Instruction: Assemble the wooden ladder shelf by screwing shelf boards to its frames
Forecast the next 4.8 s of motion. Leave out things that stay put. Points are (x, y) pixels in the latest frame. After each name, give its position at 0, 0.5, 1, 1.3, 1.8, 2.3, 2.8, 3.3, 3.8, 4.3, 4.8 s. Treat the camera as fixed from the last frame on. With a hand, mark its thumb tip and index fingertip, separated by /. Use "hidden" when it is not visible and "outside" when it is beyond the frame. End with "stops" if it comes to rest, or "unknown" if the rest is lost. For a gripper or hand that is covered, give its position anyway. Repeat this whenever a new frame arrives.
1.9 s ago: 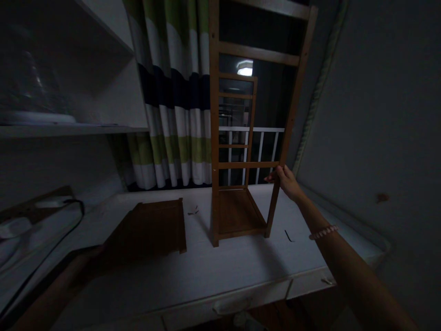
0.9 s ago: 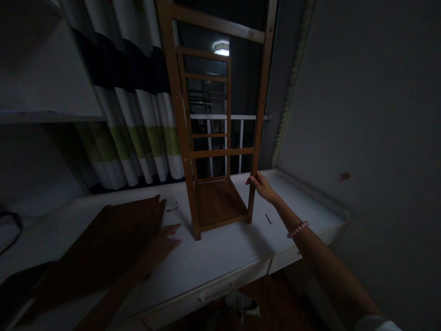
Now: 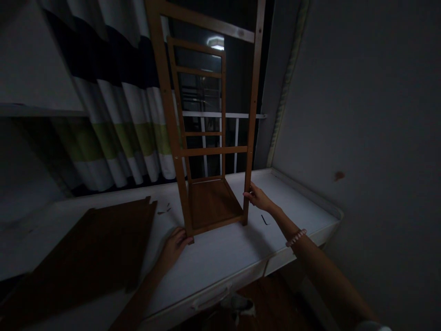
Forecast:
right hand: (244, 194)/(244, 189) (244, 194)/(244, 189) (244, 194)/(244, 190) (243, 200)/(242, 189) (245, 219)/(243, 201) (246, 221)/(243, 205) (247, 220)/(243, 204) (247, 222)/(243, 204) (248, 223)/(242, 209) (245, 220)/(244, 216) (246, 220)/(246, 216)

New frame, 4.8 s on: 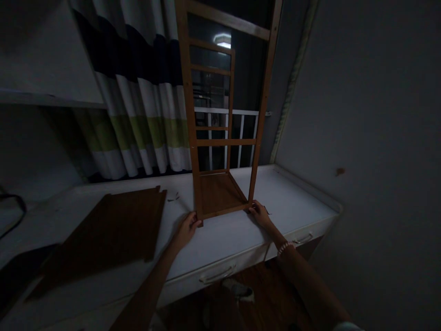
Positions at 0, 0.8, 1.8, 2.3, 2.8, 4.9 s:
wooden ladder shelf frame with one board attached: (221, 128) (221, 128) hidden hidden (220, 141) (202, 77)

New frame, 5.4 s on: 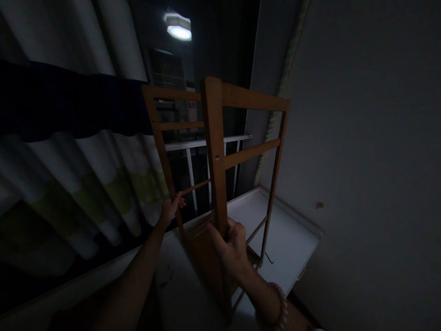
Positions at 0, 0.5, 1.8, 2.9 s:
wooden ladder shelf frame with one board attached: (219, 195) (223, 208) (225, 225) (203, 196)
left hand: (182, 192)/(184, 201) (176, 217)/(180, 228) (176, 272)/(180, 287) (170, 234)/(175, 242)
right hand: (208, 225)/(212, 236) (268, 231)/(275, 241) (285, 201)/(285, 211) (248, 168)/(250, 178)

